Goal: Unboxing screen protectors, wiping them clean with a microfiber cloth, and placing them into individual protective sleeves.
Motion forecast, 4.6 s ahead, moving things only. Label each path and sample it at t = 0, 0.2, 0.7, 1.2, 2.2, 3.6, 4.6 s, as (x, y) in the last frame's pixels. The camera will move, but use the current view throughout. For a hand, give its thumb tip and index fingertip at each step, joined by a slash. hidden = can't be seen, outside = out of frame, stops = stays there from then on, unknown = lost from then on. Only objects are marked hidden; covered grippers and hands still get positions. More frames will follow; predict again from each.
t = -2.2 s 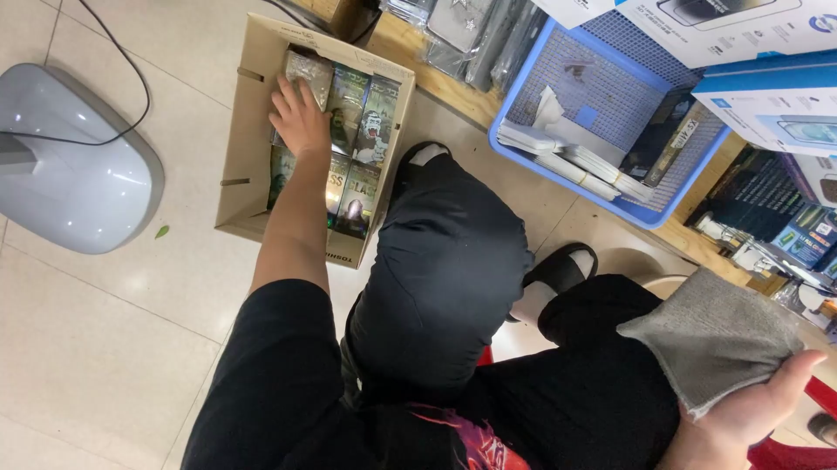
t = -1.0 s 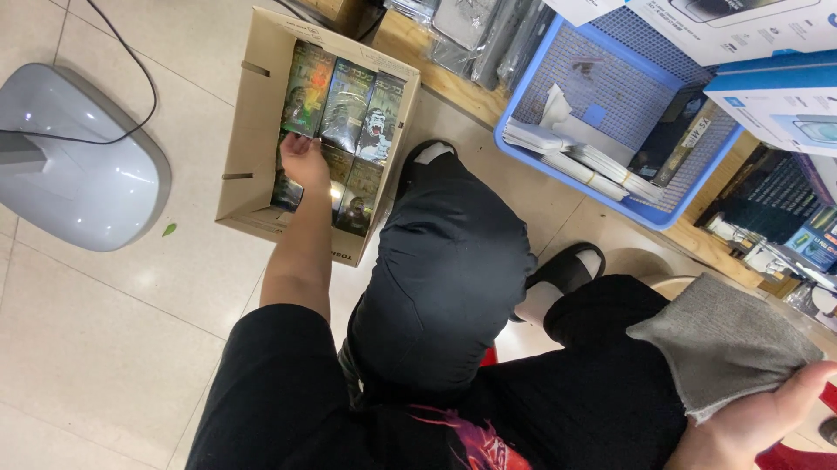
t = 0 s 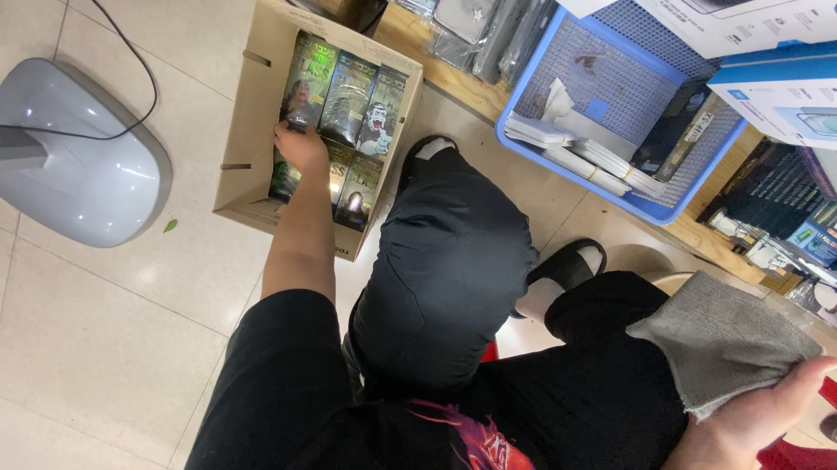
gray microfiber cloth: (722, 339) (719, 338) (745, 334) (810, 382) outside (756, 463) outside
holographic screen protector box: (675, 131) (675, 131) (675, 131) (675, 131) (667, 130) (718, 275) (654, 328)
left hand: (307, 128)/(286, 122) (317, 131)/(298, 112) (336, 145)/(308, 121) (358, 193)/(363, 199) (693, 175)/(686, 124) (833, 377)/outside (793, 422)/(778, 323)
right hand: (825, 364)/(802, 315) (819, 356)/(793, 324) (821, 364)/(798, 315) outside outside outside/(680, 430) (829, 407)/outside

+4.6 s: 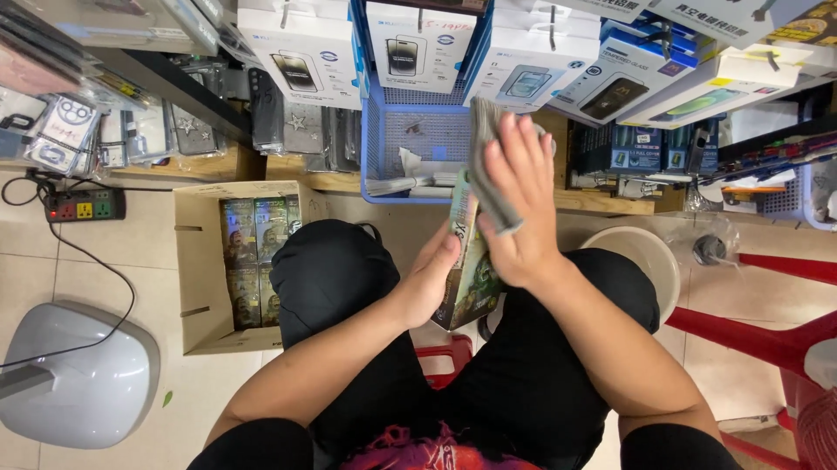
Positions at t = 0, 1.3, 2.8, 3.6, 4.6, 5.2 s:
gray microfiber cloth: (493, 163) (430, 204) (573, 143) (590, 130) (570, 127) (441, 217)
holographic screen protector box: (469, 251) (427, 115) (504, 189) (500, 166) (494, 188) (427, 144)
left hand: (465, 235)/(480, 196) (404, 93)/(452, 94) (485, 221)/(508, 147) (477, 201)/(490, 137) (474, 199)/(504, 148) (401, 105)/(446, 114)
right hand: (480, 217)/(486, 142) (413, 257)/(390, 206) (616, 196)/(542, 126) (634, 150)/(573, 91) (584, 135)/(541, 106) (401, 281)/(389, 214)

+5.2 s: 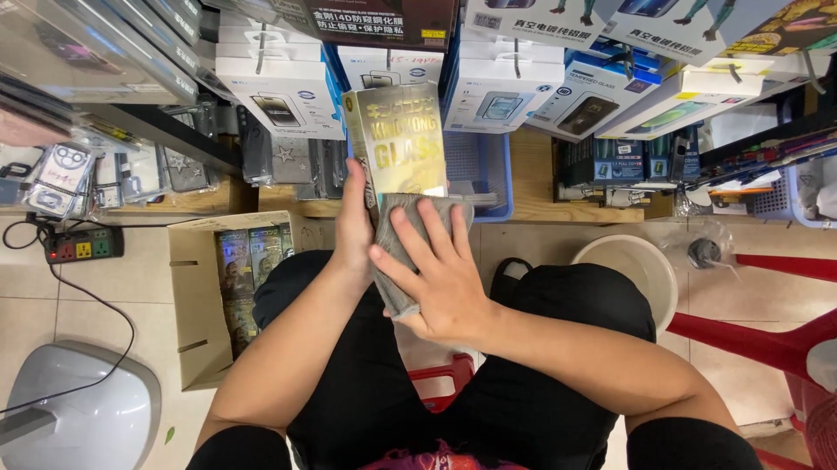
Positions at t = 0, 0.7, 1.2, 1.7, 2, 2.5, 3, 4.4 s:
gray microfiber cloth: (418, 248) (522, 151) (421, 215) (496, 145) (519, 160) (433, 243) (521, 157) (486, 227)
holographic screen protector box: (403, 176) (458, 212) (425, 175) (461, 228) (441, 192) (396, 178) (450, 214) (420, 188)
left hand: (371, 144)/(420, 146) (444, 187)/(454, 165) (401, 155)/(439, 153) (477, 241)/(475, 185) (416, 189)/(431, 154) (376, 152)/(376, 124) (430, 184)/(430, 158) (396, 169)/(365, 140)
right hand: (383, 313)/(367, 249) (555, 116)/(536, 123) (387, 278)/(383, 205) (509, 160)/(499, 102) (545, 141)/(525, 141) (432, 304)/(417, 223) (545, 178)/(521, 112) (496, 237)/(469, 176)

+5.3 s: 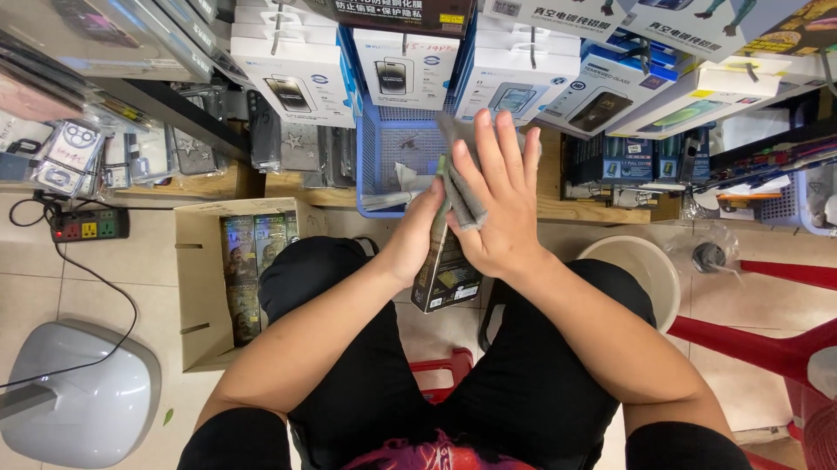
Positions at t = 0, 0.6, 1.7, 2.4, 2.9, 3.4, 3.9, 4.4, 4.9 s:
gray microfiber cloth: (464, 170) (457, 183) (447, 181) (485, 249) (500, 168) (426, 271) (488, 213) (478, 252) (467, 226)
holographic screen protector box: (447, 242) (431, 225) (440, 247) (397, 168) (446, 217) (371, 152) (412, 177) (375, 157) (395, 173)
left hand: (463, 171)/(494, 168) (422, 160)/(455, 165) (423, 173)/(472, 175) (361, 143)/(378, 134) (440, 172)/(440, 139) (337, 122)/(360, 125) (400, 146)/(368, 110) (339, 130)/(334, 114) (373, 138)/(345, 109)
right hand: (445, 213)/(452, 141) (420, 248)/(408, 188) (434, 226)/(436, 159) (510, 241)/(502, 197) (502, 217)/(492, 139) (436, 316)/(408, 247) (511, 226)/(446, 182) (506, 258)/(450, 228) (483, 243)/(443, 201)

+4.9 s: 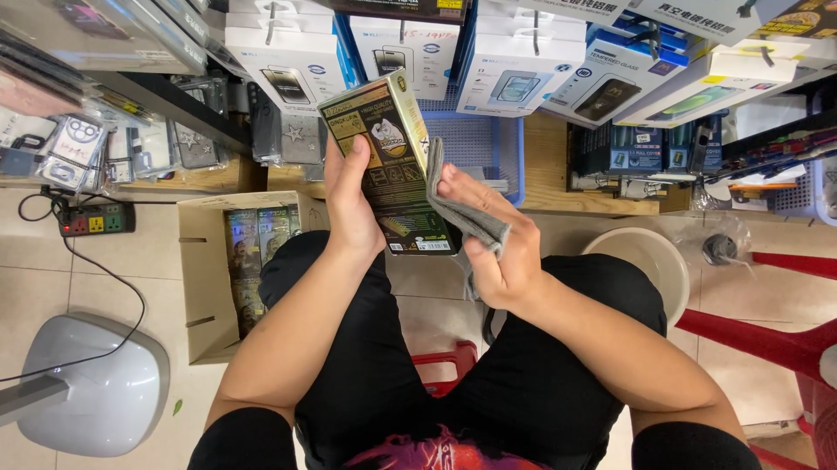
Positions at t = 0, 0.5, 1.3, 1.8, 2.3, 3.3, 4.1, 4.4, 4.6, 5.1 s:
gray microfiber cloth: (464, 219) (467, 244) (459, 200) (467, 211) (514, 190) (527, 198) (477, 147) (434, 218) (407, 249) (472, 210)
holographic screen protector box: (392, 164) (348, 134) (393, 161) (342, 127) (407, 130) (429, 149) (476, 223) (441, 146) (389, 130) (362, 122)
left hand: (368, 129)/(341, 99) (309, 114)/(318, 106) (369, 140)/(345, 103) (293, 110)/(308, 101) (433, 190)/(416, 163) (468, 204)/(440, 161) (450, 185)/(496, 160) (395, 150)/(454, 131) (335, 124)/(413, 104) (322, 122)/(371, 107)
right hand: (479, 238)/(440, 194) (478, 253)/(442, 226) (433, 232)/(447, 157) (491, 199)/(452, 160) (528, 186)/(518, 162) (543, 173)/(528, 148) (471, 211)/(463, 124) (413, 270)/(392, 211) (419, 316)/(369, 250) (512, 174)/(472, 164)

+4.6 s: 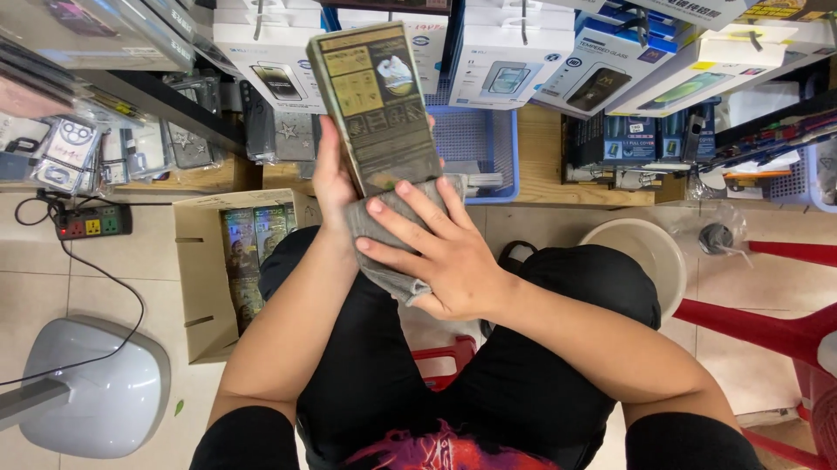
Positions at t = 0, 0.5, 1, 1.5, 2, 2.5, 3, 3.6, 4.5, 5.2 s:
gray microfiber cloth: (399, 242) (463, 202) (471, 222) (468, 211) (517, 78) (531, 42) stops
holographic screen protector box: (379, 124) (352, 117) (378, 119) (357, 146) (332, 120) (369, 136) (400, 154) (404, 159) (378, 149) (349, 136)
left hand: (325, 119)/(402, 98) (312, 117)/(361, 102) (451, 181)/(367, 115) (439, 168)/(314, 127) (382, 149)/(272, 110) (362, 132)/(350, 105) (351, 131)/(409, 129) (349, 131)/(404, 131) (333, 143)/(390, 125) (291, 141)/(342, 111)
right hand: (412, 308)/(361, 243) (501, 165)/(464, 158) (506, 168)/(447, 169) (491, 162)/(450, 160) (587, 45)/(536, 38) (533, 105)/(526, 115) (432, 191)/(447, 177) (439, 199)/(451, 230) (415, 222)/(391, 210) (444, 200)/(441, 187)

